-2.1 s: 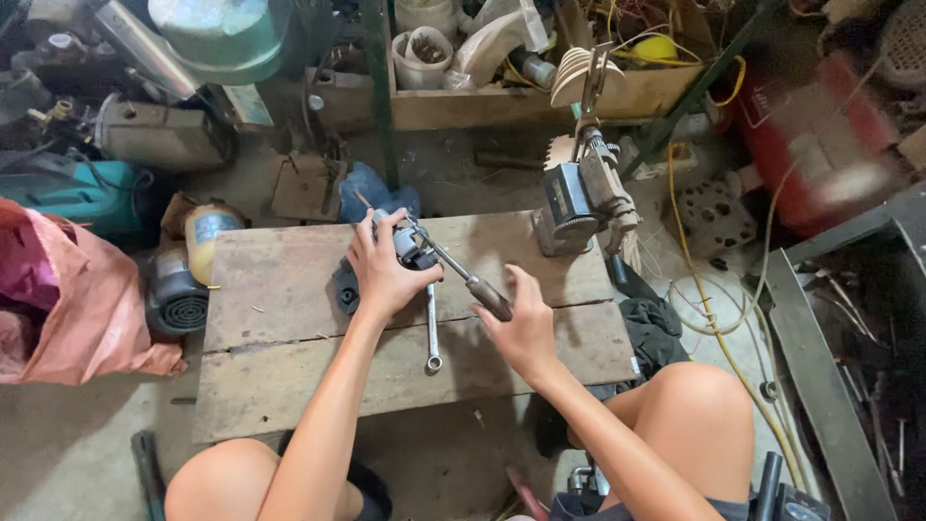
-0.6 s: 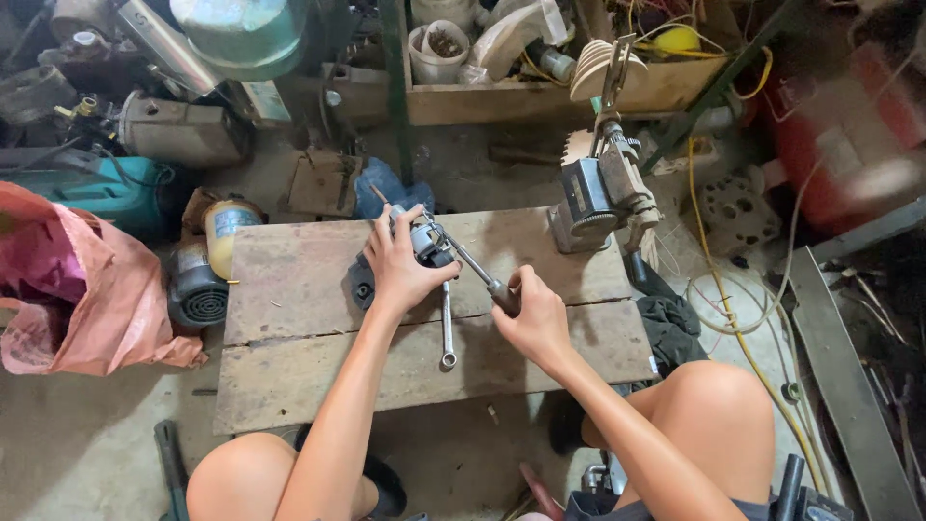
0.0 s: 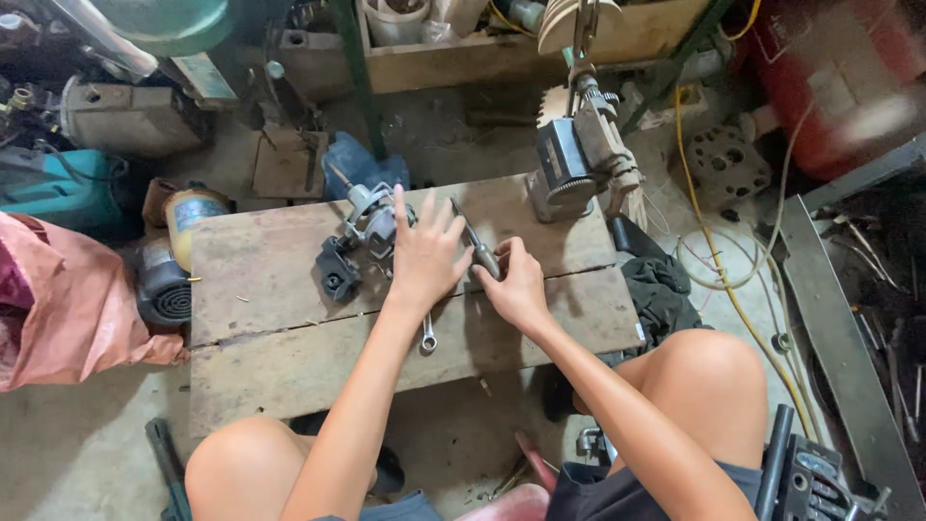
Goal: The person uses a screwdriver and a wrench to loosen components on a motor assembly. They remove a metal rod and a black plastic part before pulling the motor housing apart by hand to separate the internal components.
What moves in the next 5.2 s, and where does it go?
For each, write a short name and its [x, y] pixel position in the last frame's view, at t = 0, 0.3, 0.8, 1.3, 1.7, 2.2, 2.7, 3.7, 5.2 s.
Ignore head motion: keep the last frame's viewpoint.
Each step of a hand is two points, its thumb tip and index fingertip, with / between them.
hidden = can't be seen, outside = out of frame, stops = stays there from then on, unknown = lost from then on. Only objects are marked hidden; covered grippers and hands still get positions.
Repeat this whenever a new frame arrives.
small silver and black electric motor assembly: [379, 223] [379, 223] [397, 224] [396, 226] [417, 237] [450, 239] [455, 237] [456, 236] [456, 249]
screwdriver with brown handle: [479, 246] [476, 253] [449, 276] [419, 305] [419, 305] hidden hidden hidden hidden
left hand: [470, 252]/[456, 224] [465, 245]/[453, 218] [425, 260]/[380, 194] [434, 274]/[373, 191] [448, 286]/[394, 201] [470, 289]/[440, 205] [473, 290]/[455, 205] [474, 290]/[461, 208] [456, 310]/[476, 218]
right hand: [476, 267]/[500, 254] [473, 279]/[492, 263] [454, 307]/[456, 274] [449, 323]/[453, 292] [465, 312]/[468, 289] [474, 231]/[479, 224] [480, 233]/[486, 234] [483, 236]/[487, 235] [482, 231]/[494, 232]

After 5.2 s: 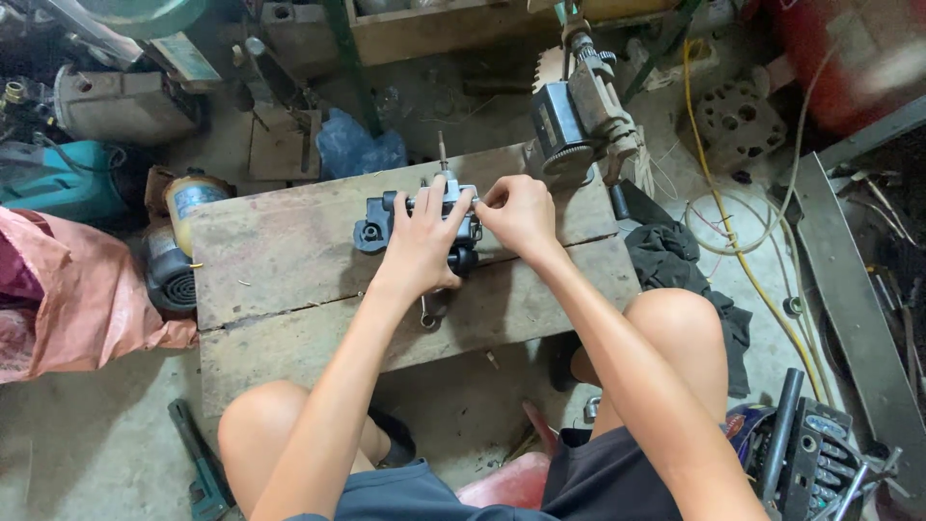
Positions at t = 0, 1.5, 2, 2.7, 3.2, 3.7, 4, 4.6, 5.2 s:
small silver and black electric motor assembly: [451, 223] [455, 220] [452, 221] [452, 221] [453, 224] [452, 221] [449, 220] [441, 210] [442, 198]
left hand: [455, 286]/[469, 190] [454, 283]/[467, 185] [455, 278]/[462, 181] [457, 278]/[463, 181] [455, 279]/[462, 182] [458, 278]/[463, 181] [457, 275]/[457, 180] [460, 263]/[439, 172] [458, 243]/[440, 159]
right hand: [477, 203]/[490, 203] [476, 200]/[477, 204] [478, 197]/[473, 202] stops

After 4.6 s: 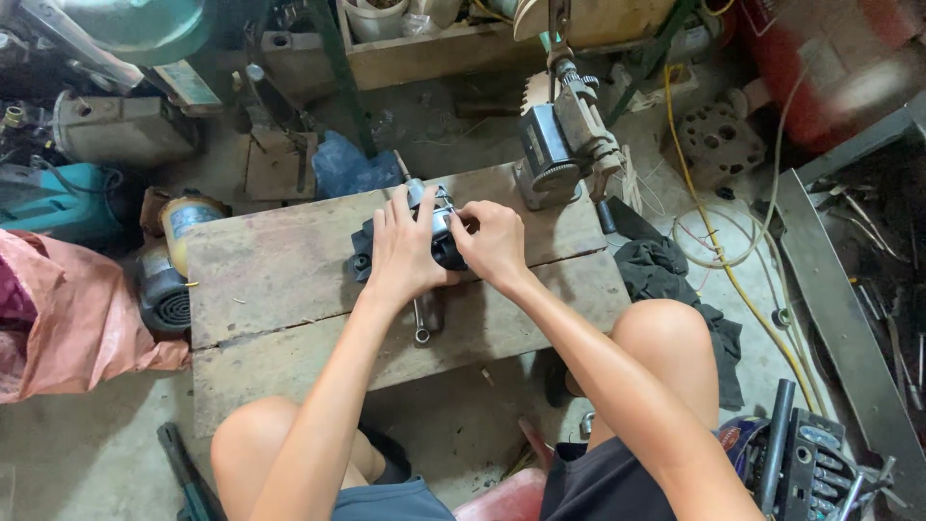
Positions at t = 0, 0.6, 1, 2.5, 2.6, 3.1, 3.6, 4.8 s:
small silver and black electric motor assembly: [433, 226] [434, 214] [439, 211] [471, 226] [471, 225] [465, 225] [395, 215] [382, 227]
screwdriver with brown handle: hidden hidden hidden hidden hidden hidden [427, 283] [420, 265]
small thin metal screw: hidden [459, 204] [462, 204] [526, 209] [526, 212] hidden hidden [523, 223]
left hand: [452, 278]/[431, 188] [450, 258]/[431, 176] [469, 259]/[434, 174] [479, 281]/[476, 189] [480, 278]/[472, 188] [477, 276]/[464, 184] [413, 266]/[393, 172] [410, 272]/[377, 180]
right hand: [451, 215]/[459, 215] [457, 212]/[465, 212] [459, 208]/[468, 211] [527, 205]/[529, 212] [528, 207]/[530, 215] [528, 197]/[528, 207] [447, 265]/[457, 262] [414, 295]/[455, 280]

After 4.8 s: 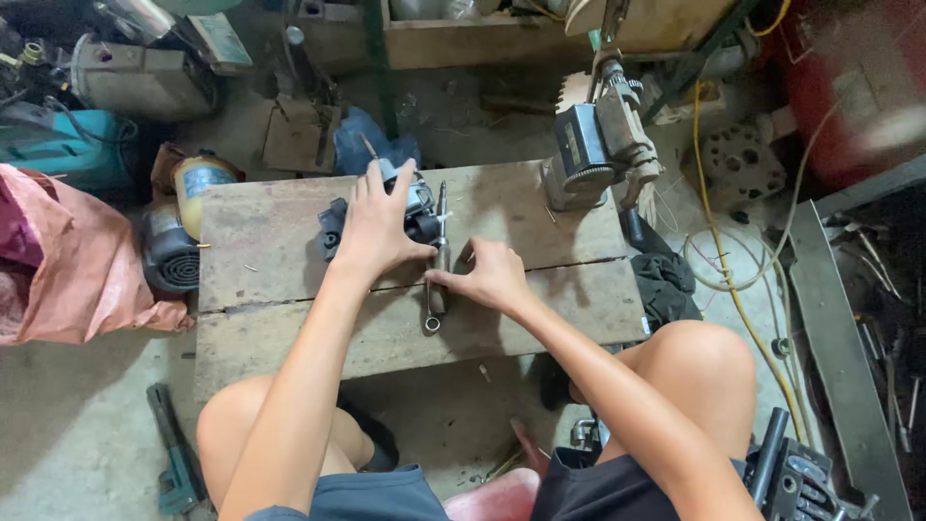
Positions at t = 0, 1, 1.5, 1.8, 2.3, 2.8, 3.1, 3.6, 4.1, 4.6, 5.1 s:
small silver and black electric motor assembly: [408, 205] [392, 192] [397, 206] [398, 210] [467, 204] [468, 207] [473, 201] [469, 210] [479, 207] stops
screwdriver with brown handle: [440, 249] [449, 207] [357, 155] [365, 167] [389, 194] [403, 221] [402, 224] [405, 228] [412, 227] stops
left hand: [430, 254]/[408, 157] [418, 213]/[409, 205] [370, 198]/[350, 198] [363, 203]/[341, 198] [382, 220]/[366, 212] [390, 243]/[378, 239] [390, 244]/[376, 239] [396, 246]/[382, 242] [400, 248]/[388, 245] stops
right hand: [432, 278]/[473, 268] [435, 260]/[453, 257] [400, 202]/[398, 172] [388, 217]/[387, 173] [472, 189]/[494, 177] [466, 203]/[487, 165] [468, 193]/[506, 166] [469, 211]/[487, 172] stops

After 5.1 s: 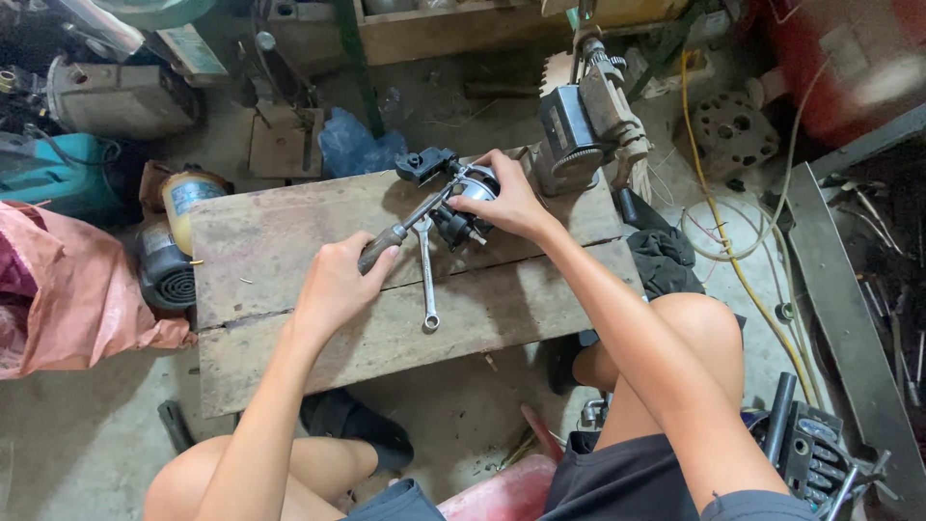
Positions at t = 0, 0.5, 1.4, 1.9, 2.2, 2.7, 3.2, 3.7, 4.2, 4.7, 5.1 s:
small silver and black electric motor assembly: [467, 203] [465, 204] [469, 223] [471, 225] [474, 213] [465, 222] stops
screwdriver with brown handle: [402, 229] [402, 228] [394, 239] [409, 254] [410, 233] [410, 257] [406, 247] [408, 250] [407, 251] [402, 241] [403, 243]
left hand: [393, 252]/[379, 252] [387, 258]/[372, 238] [386, 261]/[357, 248] [401, 263]/[398, 292] [395, 261]/[377, 239] [406, 283]/[399, 299] [392, 277]/[376, 253] [396, 284]/[371, 269] [403, 273]/[382, 288] [390, 266]/[366, 257] [379, 273]/[365, 257]
right hand: [454, 205]/[477, 171] [454, 205]/[478, 174] [456, 228]/[482, 191] [460, 227]/[485, 189] [464, 215]/[492, 182] [453, 224]/[479, 183] [457, 227]/[481, 187] [459, 227]/[481, 189] stops

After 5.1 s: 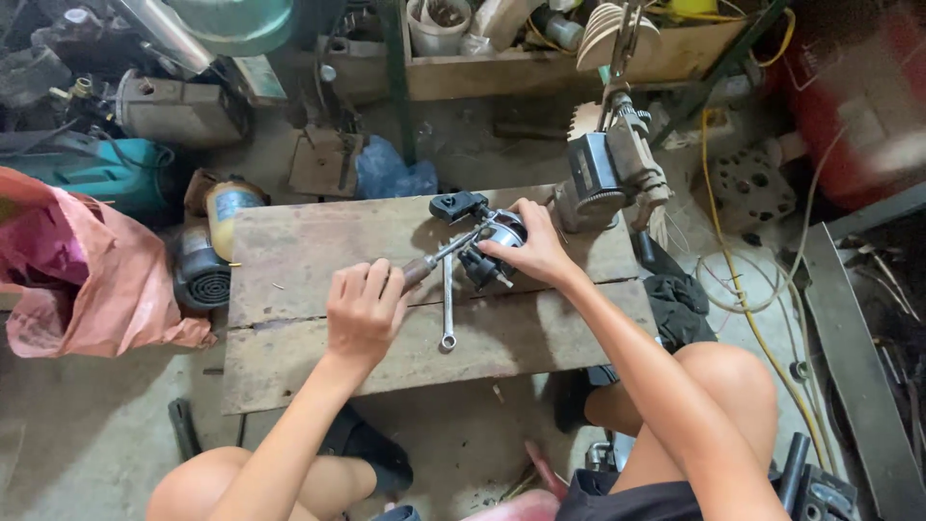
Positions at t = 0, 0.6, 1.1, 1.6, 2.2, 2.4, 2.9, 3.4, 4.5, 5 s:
left hand: [405, 288]/[395, 271] [410, 280]/[384, 267] [417, 283]/[389, 278] [410, 286]/[392, 275] [408, 283]/[393, 259] [417, 286]/[394, 272] [418, 285]/[387, 296] [423, 293]/[394, 295] [414, 282]/[389, 266] [426, 292]/[394, 276]

